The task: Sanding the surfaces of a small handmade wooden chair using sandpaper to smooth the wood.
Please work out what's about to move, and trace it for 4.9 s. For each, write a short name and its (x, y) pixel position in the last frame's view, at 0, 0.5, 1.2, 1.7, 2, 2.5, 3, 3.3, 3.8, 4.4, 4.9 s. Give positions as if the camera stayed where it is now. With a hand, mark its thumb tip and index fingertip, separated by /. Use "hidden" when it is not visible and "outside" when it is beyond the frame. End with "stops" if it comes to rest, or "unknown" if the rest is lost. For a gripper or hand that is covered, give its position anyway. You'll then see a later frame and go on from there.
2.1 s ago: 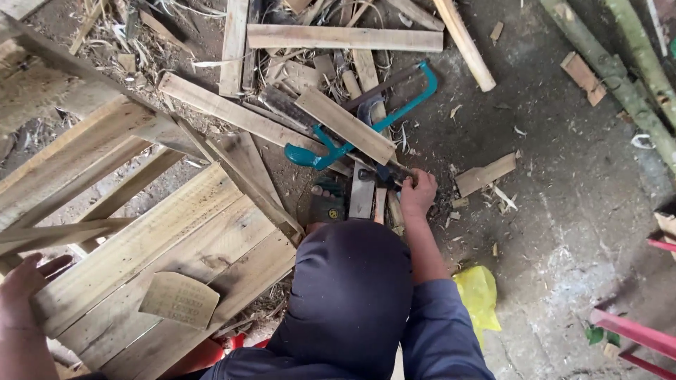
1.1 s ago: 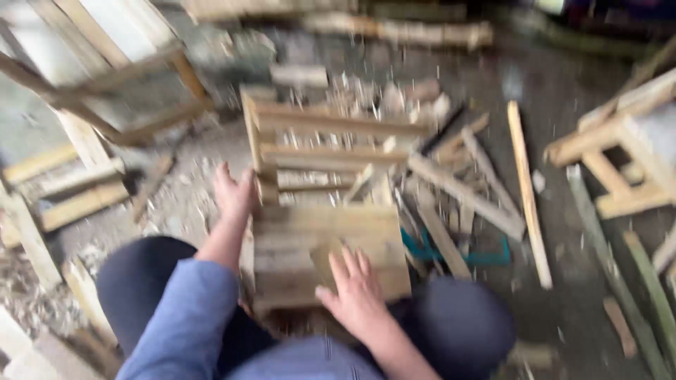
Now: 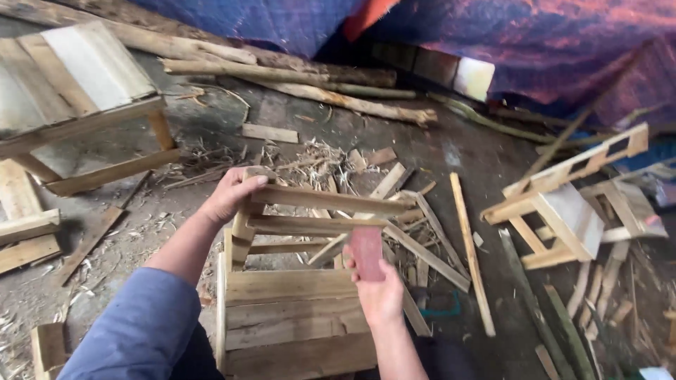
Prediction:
red sandpaper sheet with tan backing: (367, 253) (302, 344) (304, 337) (304, 337) (304, 337) (304, 337) (304, 337) (304, 337) (304, 337) (304, 337) (298, 341)
right hand: (383, 263)/(361, 245) (315, 334)/(303, 322) (367, 222)/(365, 220) (371, 220)/(366, 220) (368, 219)/(367, 222) (387, 222)/(389, 229) (318, 224)/(317, 217) (321, 218)/(319, 216) (322, 214)/(320, 215) (405, 242)/(400, 245) (312, 348)/(310, 306)

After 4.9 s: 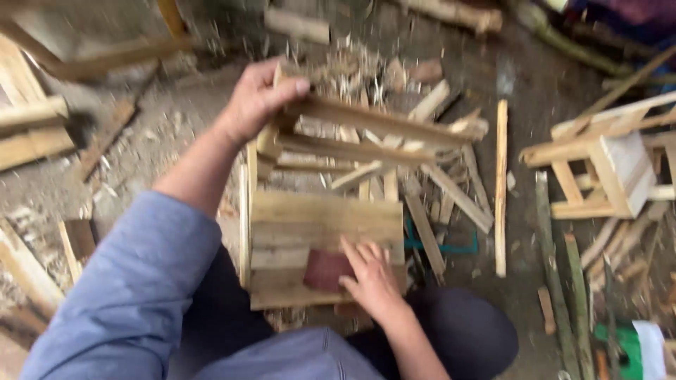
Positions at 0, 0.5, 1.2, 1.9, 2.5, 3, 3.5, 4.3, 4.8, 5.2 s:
red sandpaper sheet with tan backing: (328, 271) (410, 196) (437, 147) (361, 249) (318, 266) (393, 223) (471, 178) (502, 170) (521, 171) (505, 175)
left hand: (302, 84)/(296, 90) (285, 86)/(278, 58) (295, 72)/(293, 79) (317, 100)/(305, 48) unknown
right hand: (343, 279)/(342, 239) (406, 205)/(411, 186) (424, 144)/(428, 139) (374, 257)/(364, 226) (336, 282)/(323, 255) (346, 296)/(349, 278) (473, 185)/(468, 168) (498, 188)/(492, 173) (513, 187)/(509, 172) (502, 190)/(496, 177)

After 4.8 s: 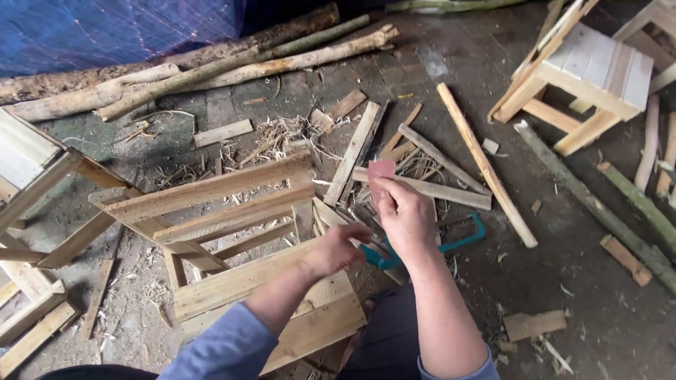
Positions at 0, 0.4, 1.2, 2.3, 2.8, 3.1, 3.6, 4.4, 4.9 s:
red sandpaper sheet with tan backing: (381, 177) (372, 187) (385, 186) (375, 201) (375, 206) (375, 207) (376, 210) (366, 205) (320, 208)
left hand: (359, 246)/(368, 235) (301, 178)/(304, 176) (360, 210)/(357, 207) (322, 189)/(321, 193) (314, 182)/(311, 186) (315, 181)/(313, 184) (328, 184)/(331, 185) (237, 209)/(239, 212) (120, 197)/(138, 203)
right hand: (385, 195)/(372, 183) (380, 202)/(365, 193) (389, 202)/(377, 190) (380, 210)/(369, 199) (380, 215)/(368, 204) (381, 215)/(368, 204) (379, 217)/(368, 206) (364, 214)/(382, 176) (311, 211)/(317, 189)

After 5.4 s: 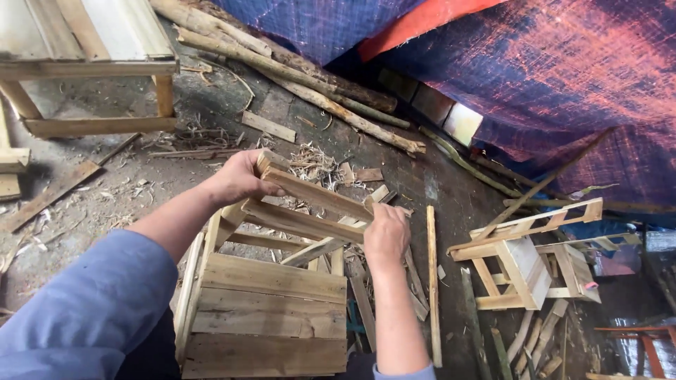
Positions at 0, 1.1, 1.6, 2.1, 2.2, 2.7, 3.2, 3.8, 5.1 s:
small wooden slat-back chair: (277, 264) (312, 273) (312, 274) (305, 276) (301, 277) (298, 280) (296, 276) (291, 277) (281, 276)
red sandpaper sheet with tan backing: hidden (416, 272) (420, 269) (307, 172) (297, 173) (331, 153) (317, 139) (282, 162) (261, 157)
left hand: (283, 201)/(285, 174) (301, 182)/(300, 178) (303, 205)/(304, 191) (301, 210)/(299, 187) (301, 210)/(299, 186) (306, 213)/(296, 190) (305, 212)/(294, 190) (307, 208)/(289, 191) (291, 208)/(285, 193)
right hand: (377, 217)/(368, 204) (413, 283)/(418, 251) (410, 271)/(417, 246) (316, 173)/(304, 157) (295, 169)/(290, 163) (326, 159)/(319, 181) (316, 155)/(307, 154) (282, 169)/(274, 164) (264, 176)/(261, 144)

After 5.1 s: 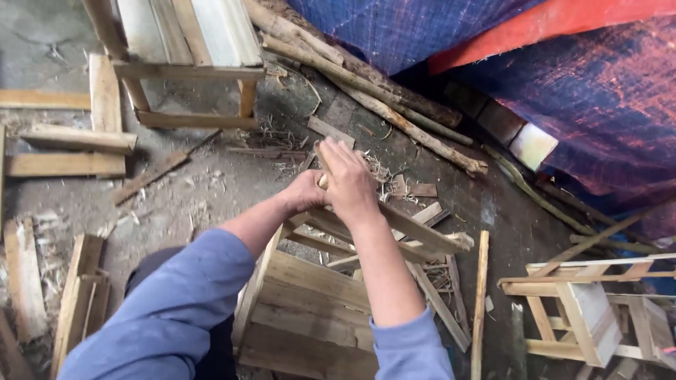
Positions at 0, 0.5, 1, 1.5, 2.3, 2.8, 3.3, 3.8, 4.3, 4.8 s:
small wooden slat-back chair: (322, 274) (346, 277) (363, 289) (361, 279) (358, 283) (360, 279) (356, 279) (361, 278) (358, 284) (364, 280)
red sandpaper sheet with tan backing: (322, 158) (450, 260) (497, 249) (467, 238) (448, 243) (483, 256) (467, 229) (455, 209) (460, 211) (469, 227)
left hand: (342, 210)/(337, 195) (352, 193)/(354, 178) (353, 175)/(347, 189) (410, 242)/(397, 225) (406, 236)/(394, 224) (405, 231)/(396, 220) (402, 229)/(392, 217) (404, 231)/(395, 219) (407, 237)/(396, 225) (410, 234)/(398, 221)
right hand: (323, 176)/(324, 146) (450, 274)/(453, 254) (491, 259)/(502, 236) (468, 249)/(463, 231) (455, 256)/(453, 230) (470, 263)/(477, 239) (472, 243)/(457, 221) (467, 230)/(449, 216) (482, 235)/(462, 223) (464, 245)/(468, 218)

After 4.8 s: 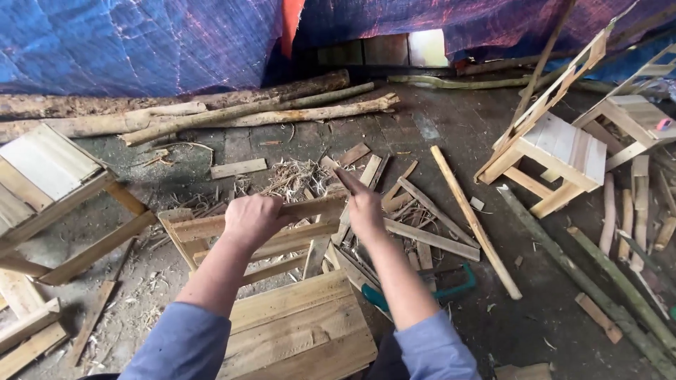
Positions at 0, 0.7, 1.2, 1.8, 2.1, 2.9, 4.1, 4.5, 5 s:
red sandpaper sheet with tan backing: (346, 180) (351, 214) (351, 255) (319, 298) (319, 303) (331, 284) (321, 294) (328, 297) (337, 290)
left hand: (290, 222)/(275, 217) (290, 214)/(274, 211) (249, 238)/(249, 224) (205, 292)/(211, 300) (206, 292)/(210, 298) (205, 292)/(209, 299) (205, 293)/(206, 297) (205, 293)/(207, 300) (206, 292)/(210, 302)
right hand: (353, 198)/(339, 173) (357, 227)/(352, 221) (350, 266)/(350, 260) (309, 306)/(315, 279) (314, 283)/(323, 261) (334, 301)/(326, 282) (310, 307)/(310, 290) (314, 305)/(312, 299) (330, 300)/(328, 293)

